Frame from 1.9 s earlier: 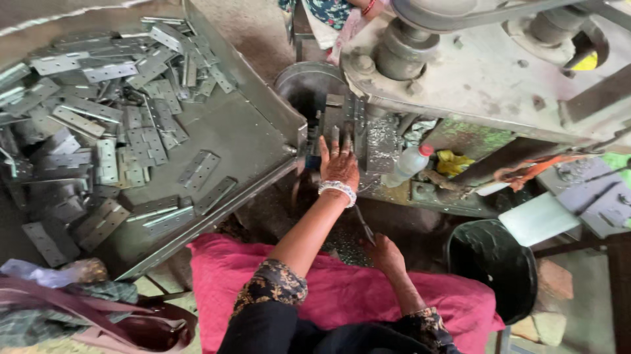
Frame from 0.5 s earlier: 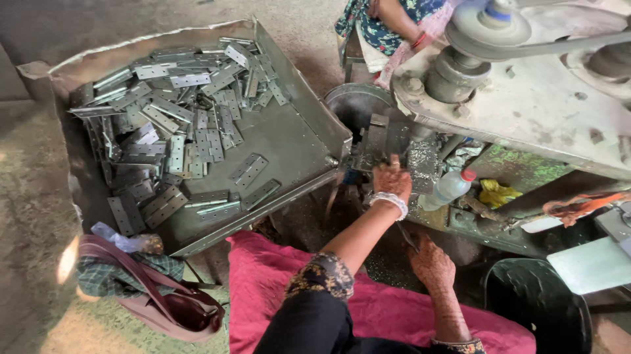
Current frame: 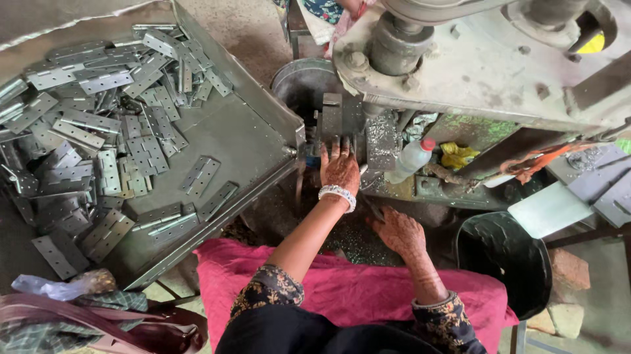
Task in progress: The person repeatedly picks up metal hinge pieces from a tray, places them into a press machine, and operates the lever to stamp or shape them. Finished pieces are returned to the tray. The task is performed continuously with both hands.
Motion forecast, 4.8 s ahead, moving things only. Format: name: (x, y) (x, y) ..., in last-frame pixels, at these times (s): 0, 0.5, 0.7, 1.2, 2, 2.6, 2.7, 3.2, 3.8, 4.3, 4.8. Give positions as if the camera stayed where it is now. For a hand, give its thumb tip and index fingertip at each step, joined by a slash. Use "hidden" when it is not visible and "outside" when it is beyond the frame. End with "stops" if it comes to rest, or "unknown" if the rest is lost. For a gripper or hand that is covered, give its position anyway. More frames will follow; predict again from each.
bent metal lever handle: (374, 209) (379, 216) (372, 231) (376, 231) (390, 211) (373, 198) (372, 199) (372, 209) (376, 212) (373, 231) (373, 232)
steel hinge: (348, 144) (348, 137) (349, 131) (347, 124) (353, 121) (353, 121) (353, 121) (353, 121) (353, 108) hidden hidden
steel hinge: (200, 176) (200, 176) (200, 176) (200, 176) (209, 170) (217, 156) (225, 162) (347, 151) (353, 139) (352, 125) (353, 119)
left hand: (365, 164)/(350, 143) (359, 158)/(352, 142) (363, 157)/(353, 140) (355, 151)/(353, 135) (211, 166)/(185, 154) (220, 163)/(207, 153) (227, 159)/(224, 150) (356, 167)/(350, 153) (361, 156)/(351, 141) (355, 150)/(351, 133) (355, 143)/(353, 131)
right hand: (372, 219)/(386, 209) (374, 236)/(385, 234) (373, 237)/(384, 235) (373, 239)/(383, 236) (397, 198)/(405, 190) (383, 205)/(390, 198) (378, 204)/(388, 199) (368, 214)/(384, 205) (375, 228)/(389, 227) (376, 234)/(386, 231) (368, 240)/(382, 238)

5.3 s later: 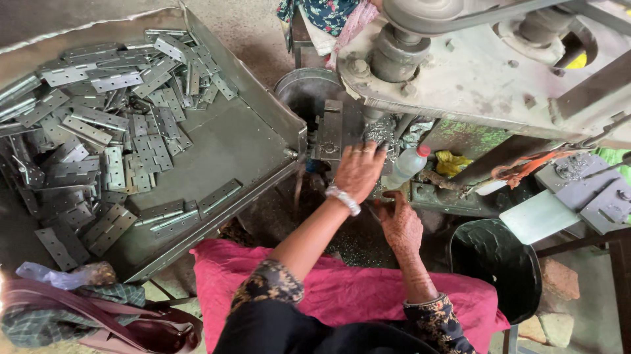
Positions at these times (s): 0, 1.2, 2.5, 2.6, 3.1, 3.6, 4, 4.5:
bent metal lever handle: (373, 208) (370, 231) (377, 220) (377, 220) (377, 220) (379, 207) (379, 199) (371, 215)
steel hinge: (369, 149) (351, 138) (353, 123) stops
steel hinge: (219, 196) (219, 196) (227, 186) (228, 185) (287, 185) (353, 168) (350, 152) (352, 148)
left hand: (375, 160)/(379, 148) (356, 158)/(352, 139) (228, 193)/(218, 175) (229, 192)/(222, 175) (296, 188)/(288, 179) (346, 161)/(337, 146) (354, 174)/(347, 163) (354, 171)/(349, 163)
right hand: (376, 204)/(388, 195) (372, 236)/(384, 232) (385, 212)/(392, 197) (381, 214)/(391, 200) (298, 206)/(309, 183) (370, 186)/(379, 165) (381, 212)/(383, 215) (383, 224)/(387, 223)

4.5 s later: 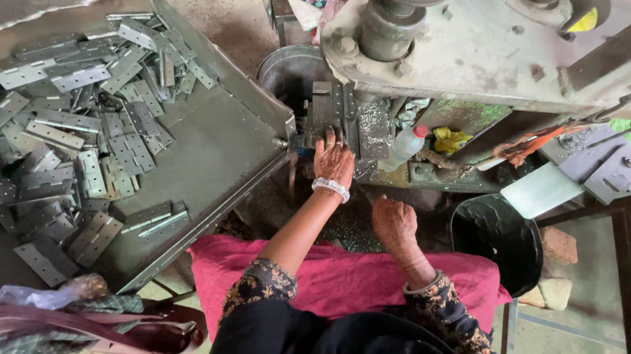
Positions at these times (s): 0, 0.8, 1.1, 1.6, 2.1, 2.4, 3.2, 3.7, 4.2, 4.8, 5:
bent metal lever handle: (369, 200) (368, 198) (369, 197) (366, 216) (366, 218) (367, 220) (366, 200) (365, 199) (366, 218) (369, 210) (367, 216)
steel hinge: (345, 133) (344, 119) (345, 135) (348, 135) (343, 124) (345, 114) (338, 158) (346, 149) (345, 133) (345, 113) (345, 114)
left hand: (349, 154)/(342, 146) (347, 137)/(340, 124) (352, 156)/(338, 145) (347, 157)/(341, 151) (347, 139)/(340, 130) (346, 139)/(343, 127) (342, 170)/(348, 162) (354, 161)/(340, 140) (351, 148)/(341, 137) (346, 141)/(342, 135) (346, 141)/(343, 121)
right hand: (382, 206)/(386, 204) (378, 207)/(383, 209) (377, 211)/(383, 209) (367, 223)/(378, 223) (368, 223)/(377, 221) (367, 223)/(379, 226) (365, 209)/(378, 204) (369, 208)/(380, 201) (367, 225)/(377, 221) stops

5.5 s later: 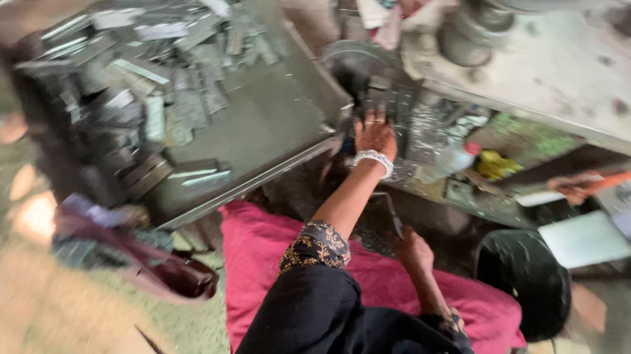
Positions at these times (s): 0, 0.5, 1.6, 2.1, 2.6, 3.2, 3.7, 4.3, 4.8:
bent metal lever handle: (396, 223) (413, 203) (407, 206) (409, 209) (407, 207) (404, 208) (393, 209) (395, 203) (394, 215)
steel hinge: (101, 186) (101, 186) (101, 186) (101, 186) (174, 198) (220, 158) (341, 142) (391, 136) (394, 128)
steel hinge: (146, 175) (146, 175) (186, 131) (210, 138) (294, 123) stops
steel hinge: (193, 168) (193, 168) (193, 168) (233, 130) (271, 97) stops
steel hinge: (207, 180) (233, 152) (293, 108) stops
left hand: (392, 128)/(391, 118) (222, 153)/(225, 155) (217, 127)/(202, 124) (232, 141)/(202, 145) (159, 190)/(147, 183) (204, 153)/(198, 143) (326, 143)/(331, 131) (389, 156)/(377, 144) (394, 145)/(385, 126)
right hand: (388, 232)/(399, 235) (413, 211)/(428, 200) (407, 217)/(418, 209) (408, 219)/(420, 211) (407, 218)/(417, 212) (402, 218)/(414, 217) (392, 217)/(404, 220) (393, 221)/(406, 216) (392, 224)/(405, 227)

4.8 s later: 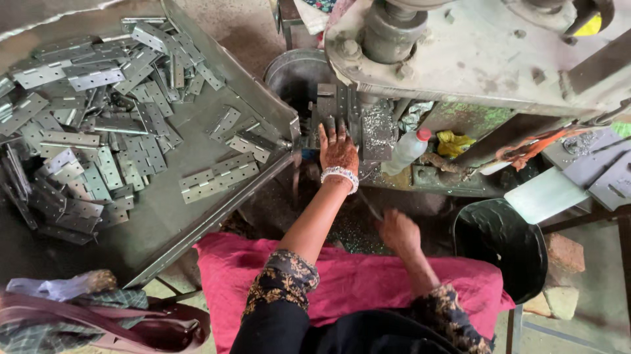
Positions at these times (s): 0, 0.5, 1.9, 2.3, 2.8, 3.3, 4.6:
steel hinge: (348, 130) (351, 127) (364, 127) (349, 140) (349, 136) (348, 123) (349, 108)
left hand: (356, 144)/(345, 128) (348, 152)/(346, 135) (370, 141)/(369, 135) (353, 159)/(347, 158) (348, 159)/(345, 152) (349, 150)/(346, 146) (242, 167)/(221, 144)
right hand: (374, 219)/(386, 219) (372, 223)/(384, 226) (365, 213)/(376, 205) (370, 213)/(383, 203) (364, 224)/(377, 222) (369, 227)/(377, 226) (378, 211)/(389, 208)

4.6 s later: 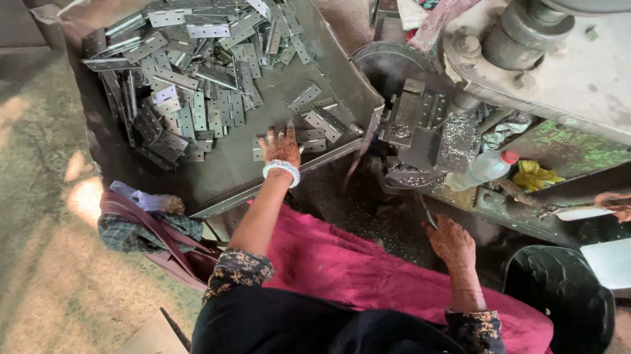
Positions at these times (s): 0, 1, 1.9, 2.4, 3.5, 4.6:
bent metal lever handle: (429, 216) (420, 212) (414, 229) (415, 225) (420, 212) (420, 223)
steel hinge: (433, 110) (433, 110) (431, 104) (435, 94) hidden hidden
steel hinge: (308, 142) (418, 143) (421, 138) (425, 125) (406, 164) (418, 138)
left hand: (305, 143)/(292, 116) (420, 168)/(411, 159) (419, 158)/(413, 140) (418, 147)/(419, 132) (410, 172)/(413, 159) (422, 156)/(414, 147)
right hand: (425, 223)/(437, 223) (414, 224)/(432, 221) (411, 231)/(423, 236) (416, 234)/(429, 228) (414, 220)/(431, 218) (413, 231)/(427, 232)

